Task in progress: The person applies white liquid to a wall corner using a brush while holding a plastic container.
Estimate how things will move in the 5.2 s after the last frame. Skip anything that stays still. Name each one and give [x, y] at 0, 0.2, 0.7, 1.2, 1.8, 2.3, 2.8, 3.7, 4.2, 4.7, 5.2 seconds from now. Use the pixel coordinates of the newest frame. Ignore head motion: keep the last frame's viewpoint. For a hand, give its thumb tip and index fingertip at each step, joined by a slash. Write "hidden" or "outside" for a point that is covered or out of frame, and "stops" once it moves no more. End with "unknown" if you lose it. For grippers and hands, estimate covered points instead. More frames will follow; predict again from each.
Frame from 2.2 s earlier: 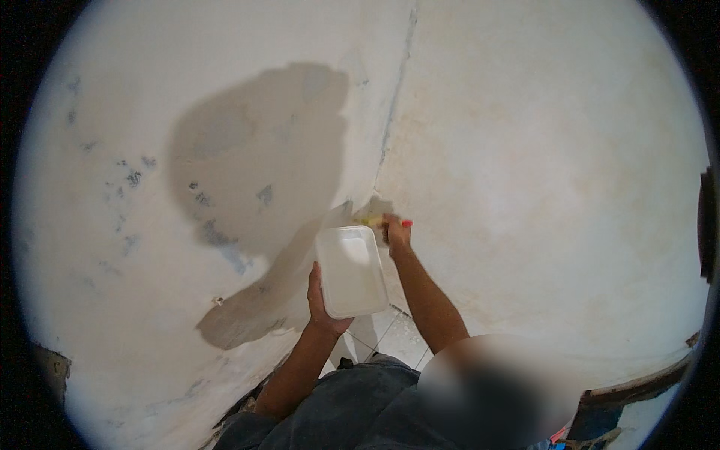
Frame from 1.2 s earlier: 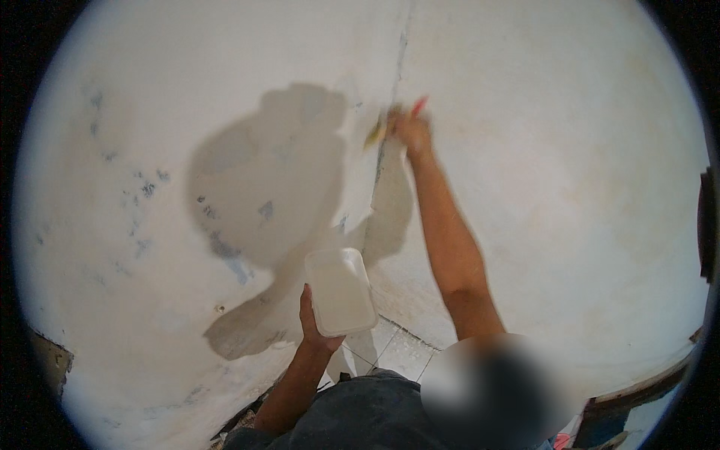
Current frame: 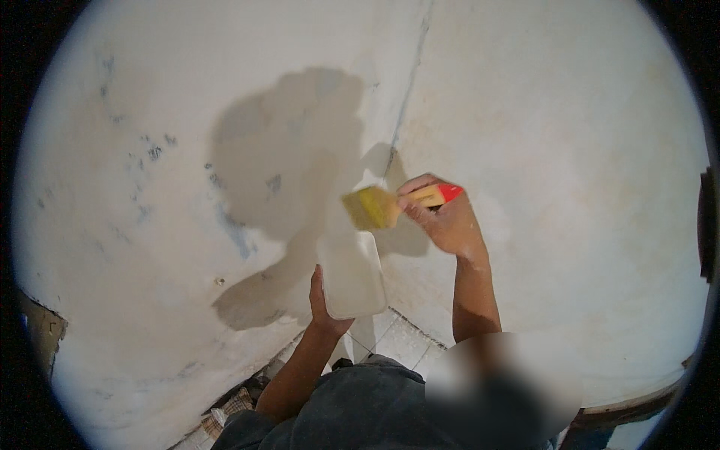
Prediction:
paintbrush with red-tipped wooden handle: [399, 204] [369, 240] [371, 259] [402, 253] [389, 259] [373, 260] [386, 261] [361, 278] [365, 281] [419, 197] [398, 147]
right hand: [403, 203]/[407, 199] [378, 248]/[377, 234] [374, 270]/[371, 256] [405, 256]/[407, 253] [395, 263]/[398, 258] [376, 272]/[377, 261] [398, 256]/[396, 256] [361, 289]/[361, 278] [366, 292]/[374, 285] [426, 211]/[425, 197] [401, 164]/[392, 153]

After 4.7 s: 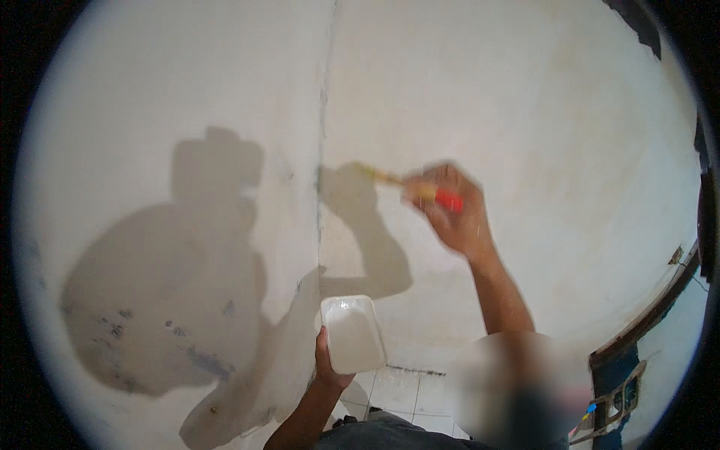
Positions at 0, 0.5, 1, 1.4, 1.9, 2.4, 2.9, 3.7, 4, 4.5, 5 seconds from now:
white rectangular plastic container: [353, 334] [350, 335] [343, 330] [338, 323] [334, 324] [334, 329] [335, 327] [335, 329] [337, 331] [340, 334] [345, 334]
paintbrush with red-tipped wooden handle: [405, 186] [347, 164] outside [349, 107] [337, 208] [354, 92] outside [356, 287] [359, 301] [348, 316] [353, 312]
left hand: [325, 327]/[348, 315] [319, 331]/[341, 320] [316, 326]/[336, 313] [310, 321]/[329, 309] [312, 322]/[331, 310] [304, 327]/[325, 314] [302, 325]/[323, 312] [309, 323]/[331, 312] unknown
right hand: [419, 196]/[412, 183] [356, 180]/[343, 173] [364, 19]/[364, 16] [348, 109]/[347, 105] [347, 183]/[347, 182] [360, 118]/[352, 115] outside [358, 292]/[359, 285] [363, 302]/[369, 297] [349, 321]/[353, 309] [352, 316]/[357, 306]

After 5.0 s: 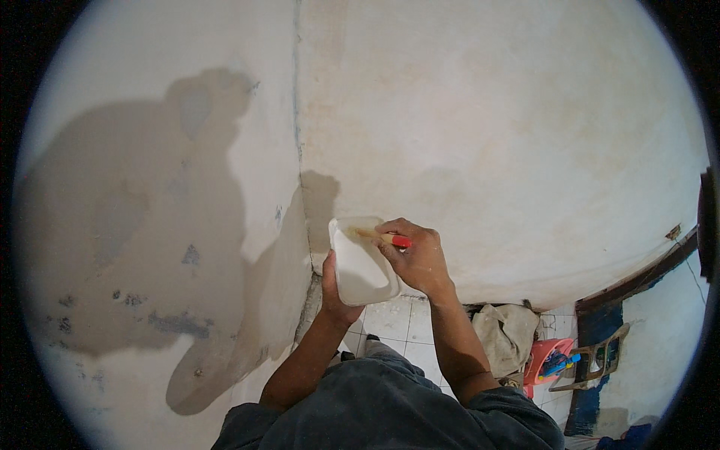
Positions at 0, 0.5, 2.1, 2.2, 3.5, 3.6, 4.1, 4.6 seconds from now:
white rectangular plastic container: [363, 262] [346, 266] [349, 259] [349, 259] [348, 257] [347, 257] [344, 258] [340, 257]
paintbrush with red-tipped wooden handle: [378, 237] [359, 243] [365, 244] [365, 244] [379, 244] [375, 243] [367, 240] [403, 116]
left hand: [330, 252]/[359, 239] [313, 255]/[343, 241] [314, 250]/[344, 237] [315, 250]/[344, 237] [314, 251]/[342, 236] [314, 251]/[342, 236] [310, 250]/[338, 236] [307, 249]/[333, 234]
right hand: [377, 243]/[383, 231] [359, 249]/[364, 236] [372, 256]/[371, 247] [372, 256]/[370, 247] [382, 256]/[386, 247] [379, 257]/[381, 248] [371, 254]/[373, 245] [418, 105]/[417, 104]

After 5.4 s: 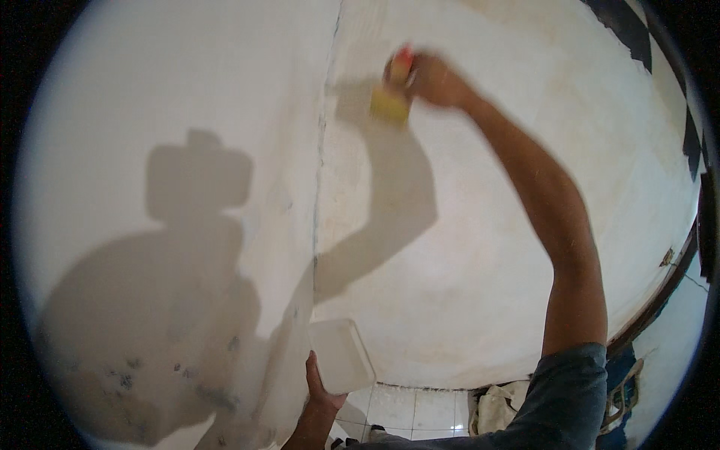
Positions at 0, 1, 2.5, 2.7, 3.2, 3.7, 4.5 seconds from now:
white rectangular plastic container: [342, 355] [348, 359] [347, 343] [352, 341] [347, 335] [347, 342] [349, 342]
paintbrush with red-tipped wooden handle: [396, 85] [372, 159] [358, 232] [373, 92] [347, 213] [346, 176] [342, 279]
left hand: [315, 351]/[337, 339] [321, 358]/[341, 343] [323, 341]/[340, 329] [329, 339]/[344, 326] [321, 332]/[340, 321] [322, 340]/[338, 329] [326, 339]/[343, 328]
right hand: [392, 89]/[399, 91] [384, 169]/[378, 166] [362, 229]/[361, 227] [366, 97]/[365, 93] [350, 220]/[345, 219] [354, 191]/[356, 191] [347, 285]/[342, 279]

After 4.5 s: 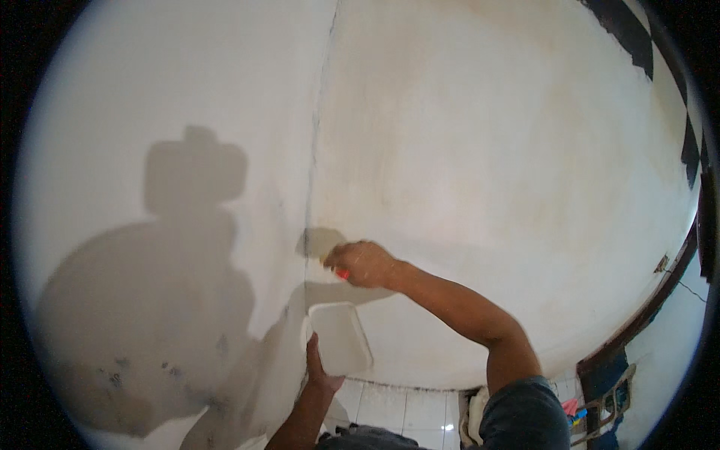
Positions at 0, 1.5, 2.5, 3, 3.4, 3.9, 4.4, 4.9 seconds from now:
paintbrush with red-tipped wooden handle: [333, 268] [358, 310] [380, 294] [428, 100] [459, 55] [397, 169] [386, 229] [395, 167]
right hand: [339, 274]/[333, 268] [358, 318]/[361, 309] [381, 281]/[384, 292] [425, 113]/[423, 102] [459, 55]/[467, 52] [402, 175]/[391, 171] [402, 219]/[388, 215] [402, 182]/[396, 179]

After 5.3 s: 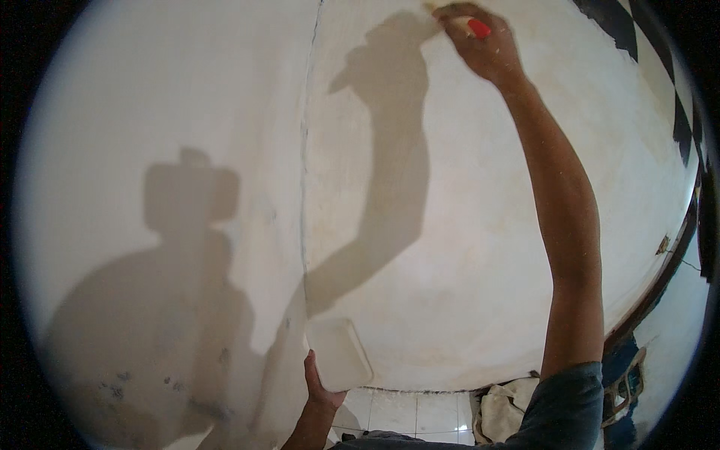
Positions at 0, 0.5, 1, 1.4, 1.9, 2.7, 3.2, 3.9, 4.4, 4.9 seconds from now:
paintbrush with red-tipped wooden handle: [453, 18] [384, 125] [339, 235] outside [331, 162] [336, 53] [342, 189] [391, 145] [364, 260] [337, 163]
right hand: [446, 19]/[441, 11] [379, 138]/[372, 132] [343, 223]/[339, 221] outside [327, 173]/[327, 166] [323, 64]/[328, 61] [330, 194]/[334, 183] [389, 156]/[384, 152] [377, 263]/[364, 258] [345, 180]/[334, 174]

